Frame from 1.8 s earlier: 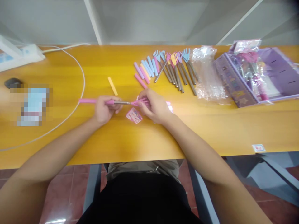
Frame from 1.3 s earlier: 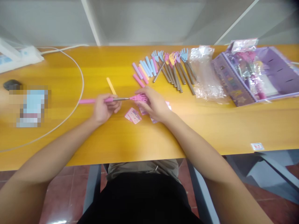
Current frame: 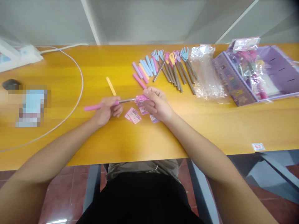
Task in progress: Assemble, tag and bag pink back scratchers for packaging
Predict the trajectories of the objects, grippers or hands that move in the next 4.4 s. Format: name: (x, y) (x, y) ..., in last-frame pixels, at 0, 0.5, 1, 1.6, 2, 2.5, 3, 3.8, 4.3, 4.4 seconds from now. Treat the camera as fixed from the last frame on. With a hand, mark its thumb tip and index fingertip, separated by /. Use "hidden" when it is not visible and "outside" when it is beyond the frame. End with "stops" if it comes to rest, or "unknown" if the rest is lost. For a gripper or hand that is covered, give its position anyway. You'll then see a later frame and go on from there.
pink telescopic back scratcher: (118, 103) (132, 79) (143, 77) (146, 79) (144, 79) (142, 79) (122, 95) (113, 104) stops
left hand: (119, 98)/(113, 110) (90, 64)/(87, 86) (61, 61)/(73, 80) (62, 69)/(69, 83) (62, 69)/(71, 83) (64, 71)/(71, 83) (107, 87)/(102, 101) (113, 98)/(106, 110) stops
right hand: (144, 89)/(150, 97) (200, 57)/(203, 78) (231, 66)/(231, 80) (251, 72)/(242, 78) (247, 72)/(238, 77) (240, 74)/(234, 79) (175, 77)/(161, 92) (144, 97)/(148, 107) (144, 99)/(146, 109) (142, 101)/(145, 110)

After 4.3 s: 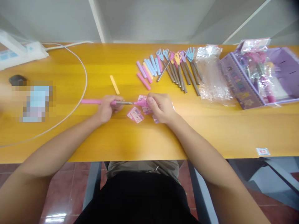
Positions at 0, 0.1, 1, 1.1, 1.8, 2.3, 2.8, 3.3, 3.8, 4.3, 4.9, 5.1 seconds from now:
pink telescopic back scratcher: (115, 103) (115, 103) (116, 98) (116, 99) (130, 80) (152, 74) (146, 81) (146, 80) (144, 79) (118, 99) (142, 97) (140, 105)
left hand: (118, 95)/(110, 107) (118, 95)/(110, 107) (120, 88)/(111, 103) (120, 91)/(111, 103) (96, 71)/(91, 89) (71, 65)/(71, 77) (81, 70)/(80, 82) (81, 70)/(79, 81) (75, 65)/(78, 81) (113, 90)/(110, 107) (118, 95)/(126, 108) (132, 106)/(133, 114)
right hand: (147, 98)/(149, 108) (145, 101)/(147, 109) (144, 95)/(147, 102) (146, 91)/(149, 98) (195, 59)/(191, 73) (256, 70)/(256, 74) unknown

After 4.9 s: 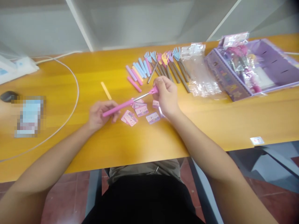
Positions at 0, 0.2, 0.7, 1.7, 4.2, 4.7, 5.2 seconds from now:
pink telescopic back scratcher: (132, 101) (132, 109) (120, 100) (119, 101) (149, 111) (150, 112) (149, 114)
clear plastic bag: (200, 70) (200, 70) (200, 70) (195, 67) (58, 102) stops
left hand: (107, 102)/(118, 114) (123, 111)/(126, 118) (121, 107)/(119, 116) (121, 101)/(121, 115) (116, 103)/(106, 105) (118, 105)/(112, 100) (118, 105)/(112, 101)
right hand: (156, 74)/(153, 88) (158, 75)/(149, 86) (150, 87)/(149, 90) (192, 77)/(198, 69) (136, 109)/(126, 101) (133, 110)/(126, 105) (132, 111)/(140, 118)

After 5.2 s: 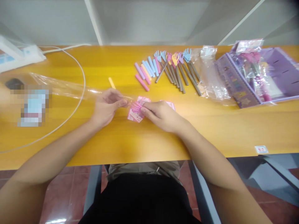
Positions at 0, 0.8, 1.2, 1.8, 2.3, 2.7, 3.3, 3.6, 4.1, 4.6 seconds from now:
pink telescopic back scratcher: (158, 113) (158, 114) (157, 113) (151, 114) (145, 107) (142, 110) (132, 106) (124, 97) (111, 95) (110, 93)
clear plastic bag: (77, 91) (81, 82) (83, 83) (88, 90) (83, 80) (74, 73) (73, 71) (88, 82) (87, 86) (96, 79)
left hand: (128, 101)/(120, 97) (132, 104)/(129, 102) (133, 105)/(131, 103) (139, 114)/(139, 112) (130, 103)/(129, 101) (138, 112)/(137, 107) (127, 100)/(125, 101) (121, 92)/(123, 93) (129, 101)/(127, 100) (138, 116)/(136, 110)
right hand: (140, 109)/(148, 117) (141, 109)/(138, 92) (140, 112)/(136, 94) (137, 112)/(137, 88) (143, 104)/(145, 82) (137, 110)/(137, 86) (135, 115)/(133, 93) (141, 108)/(138, 93) (137, 112)/(132, 96) (135, 117)/(134, 116)

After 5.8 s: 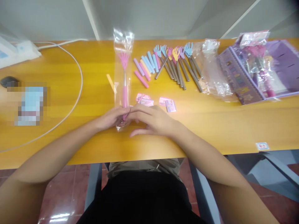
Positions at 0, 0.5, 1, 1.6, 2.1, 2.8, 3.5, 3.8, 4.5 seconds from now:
pink telescopic back scratcher: (125, 86) (119, 89) (119, 90) (138, 93) (135, 92) (125, 72) (115, 78) (119, 78) (120, 84)
clear plastic bag: (123, 80) (115, 81) (115, 83) (141, 82) (135, 81) (122, 64) (108, 66) (115, 67) (115, 76)
left hand: (134, 108)/(126, 121) (133, 112)/(130, 119) (134, 110)/(131, 119) (136, 127)/(132, 123) (135, 122)/(132, 125) (133, 109)/(133, 113) (140, 121)/(135, 116) (137, 118)/(135, 118) (138, 115)/(134, 124)
right hand: (129, 134)/(126, 120) (133, 123)/(130, 123) (132, 115)/(133, 115) (130, 119)/(134, 120) (131, 117)/(129, 114) (130, 115)/(135, 90) (132, 113)/(133, 106) (131, 113)/(144, 115) (137, 109)/(141, 119)

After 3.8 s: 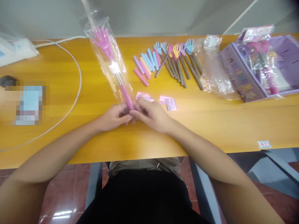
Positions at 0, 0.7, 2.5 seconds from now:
pink telescopic back scratcher: (118, 76) (119, 82) (128, 126)
clear plastic bag: (114, 65) (114, 74) (127, 123)
left hand: (137, 117)/(134, 117) (138, 113)/(133, 123) (114, 85)/(115, 92)
right hand: (130, 112)/(144, 114) (136, 108)/(141, 118) (139, 104)/(139, 96)

